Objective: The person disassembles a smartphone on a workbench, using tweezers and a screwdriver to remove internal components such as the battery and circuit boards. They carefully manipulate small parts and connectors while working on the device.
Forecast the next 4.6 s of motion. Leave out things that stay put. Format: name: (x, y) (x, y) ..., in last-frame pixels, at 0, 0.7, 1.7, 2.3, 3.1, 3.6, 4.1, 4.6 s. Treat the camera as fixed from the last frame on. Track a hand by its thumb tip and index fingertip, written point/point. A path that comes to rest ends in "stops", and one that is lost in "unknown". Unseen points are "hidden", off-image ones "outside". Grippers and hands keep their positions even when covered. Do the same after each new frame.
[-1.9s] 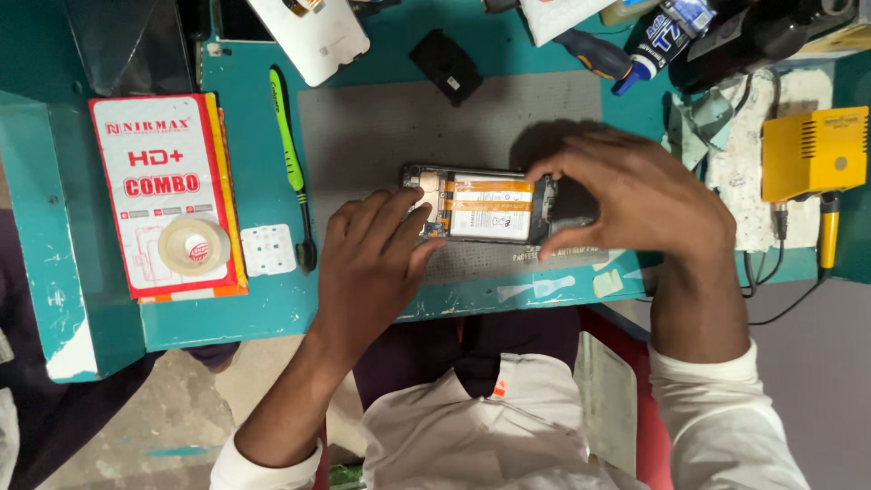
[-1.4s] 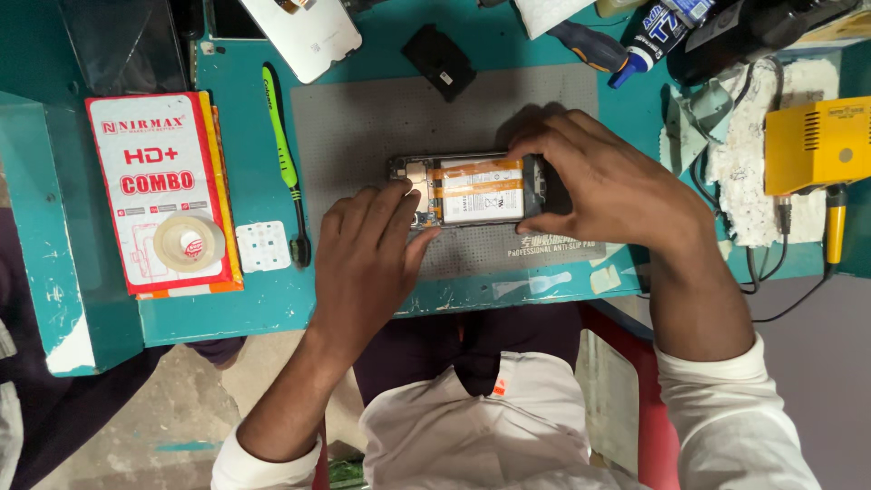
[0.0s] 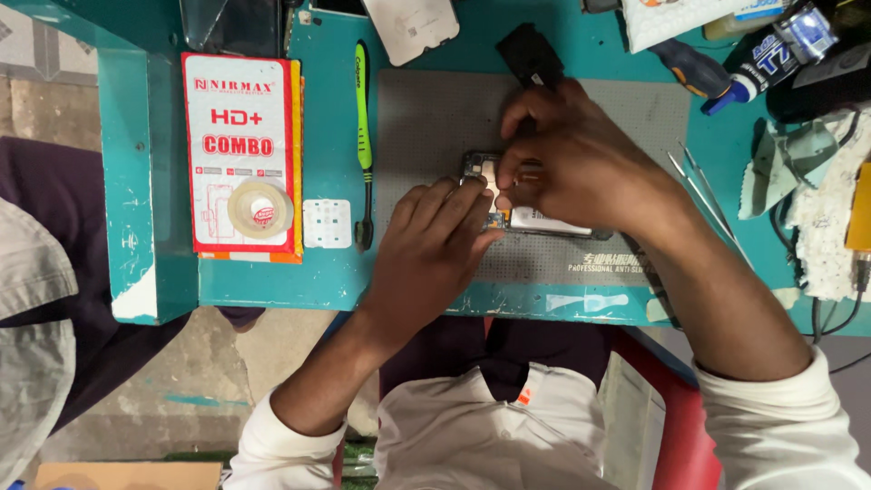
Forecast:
left hand: (501, 241)/(487, 193) (500, 237)/(486, 194) (500, 240)/(482, 193) (500, 237)/(482, 192) (501, 234)/(483, 192) (498, 236)/(480, 196) (489, 246)/(477, 206) (362, 220)/(342, 206)
right hand: (513, 197)/(511, 188) (512, 203)/(517, 195) (508, 170)/(508, 158) (507, 181)/(511, 162) (506, 177)/(515, 167) (504, 174)/(509, 160) (498, 182)/(502, 161) (511, 187)/(512, 173)

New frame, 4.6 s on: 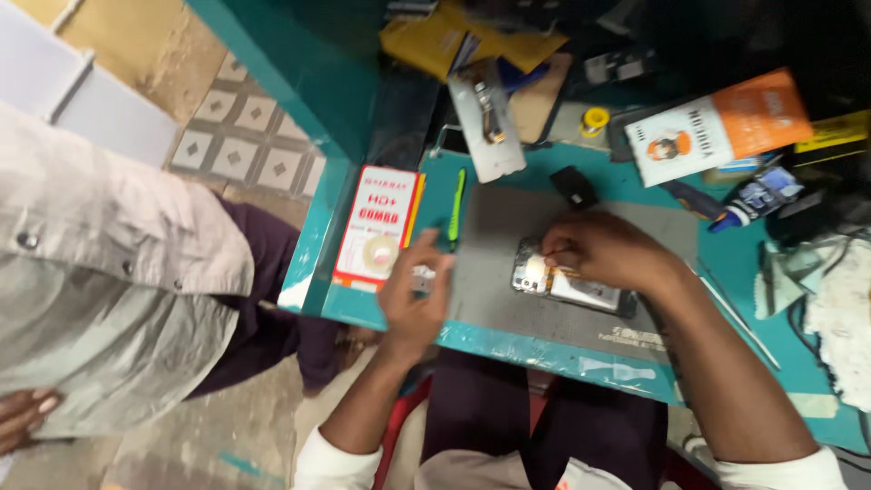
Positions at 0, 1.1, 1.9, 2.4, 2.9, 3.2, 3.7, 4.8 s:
opened smartphone: (573, 280) (560, 270) (552, 260) (561, 262) stops
left hand: (446, 257)/(437, 241) (534, 290)/(520, 227) (527, 291)/(518, 232) (531, 288)/(520, 232) (533, 290)/(516, 230) (532, 288)/(518, 227) stops
right hand: (550, 263)/(552, 256) (569, 302)/(560, 236) (574, 301)/(562, 240) (578, 298)/(567, 239) (578, 298)/(564, 233) (575, 299)/(562, 234) (578, 299)/(560, 236) (586, 298)/(560, 237)

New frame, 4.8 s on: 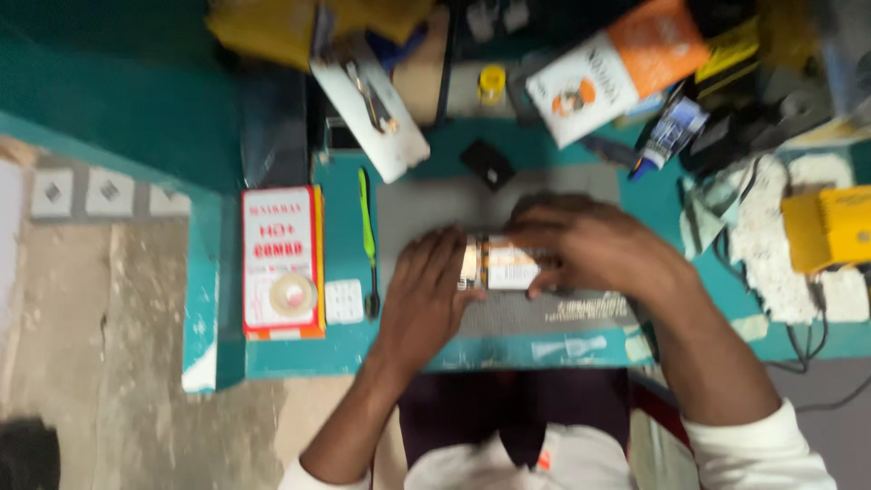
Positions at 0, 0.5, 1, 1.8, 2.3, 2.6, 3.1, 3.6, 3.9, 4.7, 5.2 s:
opened smartphone: (505, 263) (513, 266) (509, 263) (503, 265) (493, 269) (492, 273) (499, 275) (500, 272) (501, 273) (502, 275) (499, 281)
black and orange screwdriver: (608, 150) (608, 150) (608, 150) (608, 150) (608, 150) (608, 150) (612, 151) (616, 152) (617, 152) (610, 156) (625, 143)
left hand: (484, 294)/(461, 238) (488, 295)/(463, 240) (489, 294)/(461, 240) (494, 298)/(459, 236) (493, 303)/(462, 239) (490, 306)/(462, 243) (491, 306)/(463, 245) (491, 302)/(464, 243) (491, 303)/(463, 242) (493, 305)/(465, 246) (488, 312)/(467, 255)
right hand: (540, 294)/(499, 236) (538, 303)/(506, 239) (539, 306)/(510, 234) (512, 300)/(496, 244) (508, 309)/(491, 246) (507, 308)/(490, 249) (579, 200)/(604, 175) (621, 186)/(651, 150) (643, 178)/(652, 145) (623, 183)/(641, 151) (628, 158)/(651, 138)

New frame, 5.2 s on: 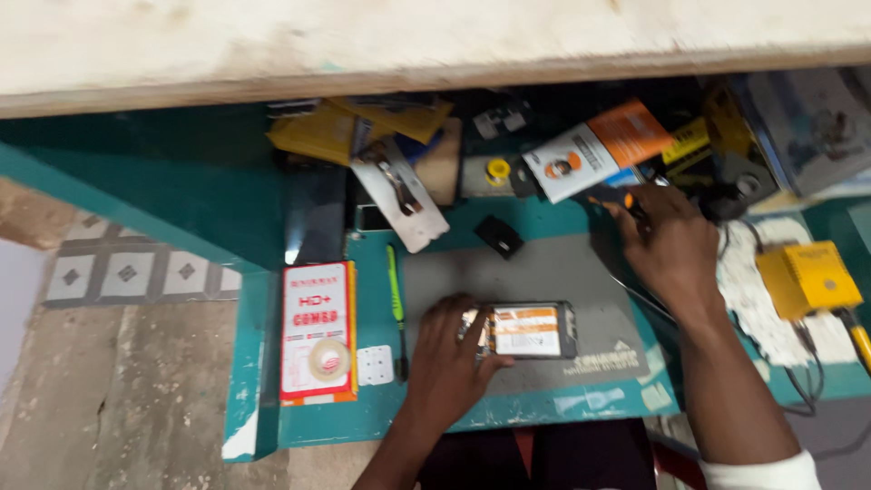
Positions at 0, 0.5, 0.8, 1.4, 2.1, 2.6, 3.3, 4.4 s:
black and orange screwdriver: (612, 199) (670, 174) (697, 211) (649, 299) (644, 316) (648, 278) (608, 255) (635, 255)
black phone speaker cover: (566, 329) (570, 326) (573, 330) (568, 326) (568, 322) (560, 317) (569, 314) (567, 304)
right hand: (618, 211)/(634, 193) (686, 180)/(700, 163) (738, 202)/(740, 174) (630, 311)/(695, 278) (620, 329)/(688, 296) (639, 283)/(677, 270) (621, 315)/(604, 295) (576, 342)/(575, 309)

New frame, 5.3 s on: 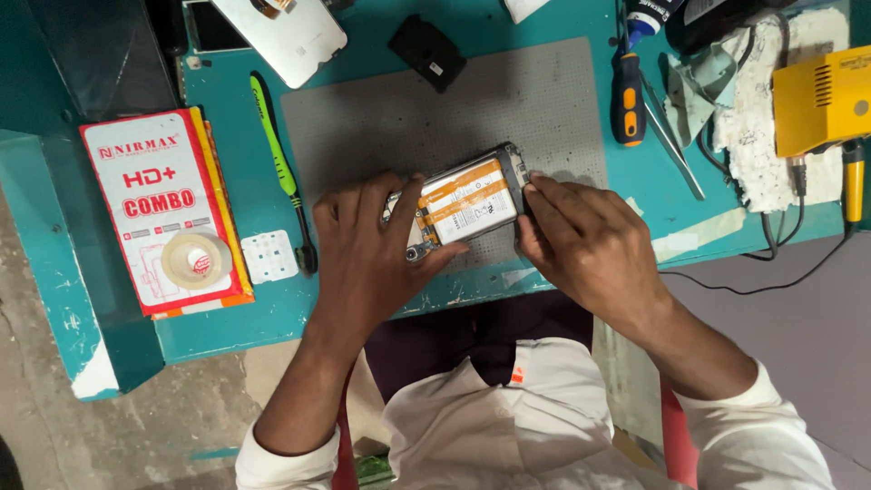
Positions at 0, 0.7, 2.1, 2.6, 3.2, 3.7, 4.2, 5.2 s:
opened smartphone: (459, 203) (457, 203) (468, 206) (475, 211) (475, 210) (477, 206) (475, 214) (477, 216)
metal tweezers: (671, 140) (671, 140) (648, 233) (674, 153) (803, 114) (781, 128) (686, 146) (653, 138)
black phone speaker cover: (514, 176) (513, 176) (527, 182) (535, 190) (535, 187) (535, 185) (536, 193) (538, 195)
right hand: (526, 219)/(533, 190) (524, 216)/(530, 196) (694, 232)/(645, 226) (649, 177)/(643, 190) (788, 94)/(789, 75) (733, 106)/(743, 87) (665, 151)/(657, 117) (638, 157)/(637, 107)

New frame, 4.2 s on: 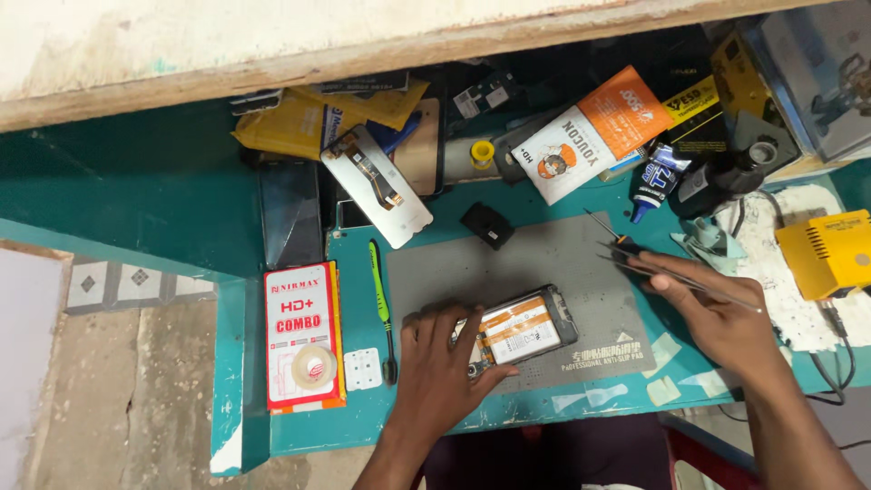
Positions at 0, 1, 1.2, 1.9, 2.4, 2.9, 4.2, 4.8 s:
opened smartphone: (514, 329) (516, 332) (514, 333) (505, 323) (503, 324) stops
metal tweezers: (683, 279) (654, 274) (653, 272) (662, 286) (634, 360) (622, 384) (603, 384) (589, 389)
black phone speaker cover: (561, 313) (563, 314) (560, 315) (549, 306) (545, 309) (542, 305) stops
left hand: (517, 375)/(475, 311) (517, 375)/(477, 312) (517, 375)/(476, 314) (506, 361)/(468, 311) (505, 363)/(468, 312) stops
right hand: (656, 281)/(646, 257) (637, 286)/(628, 251) (639, 283)/(629, 248) (643, 293)/(639, 264) (604, 350)/(603, 328) (605, 372)/(601, 363) (586, 369)/(582, 363) (574, 374)/(575, 369)

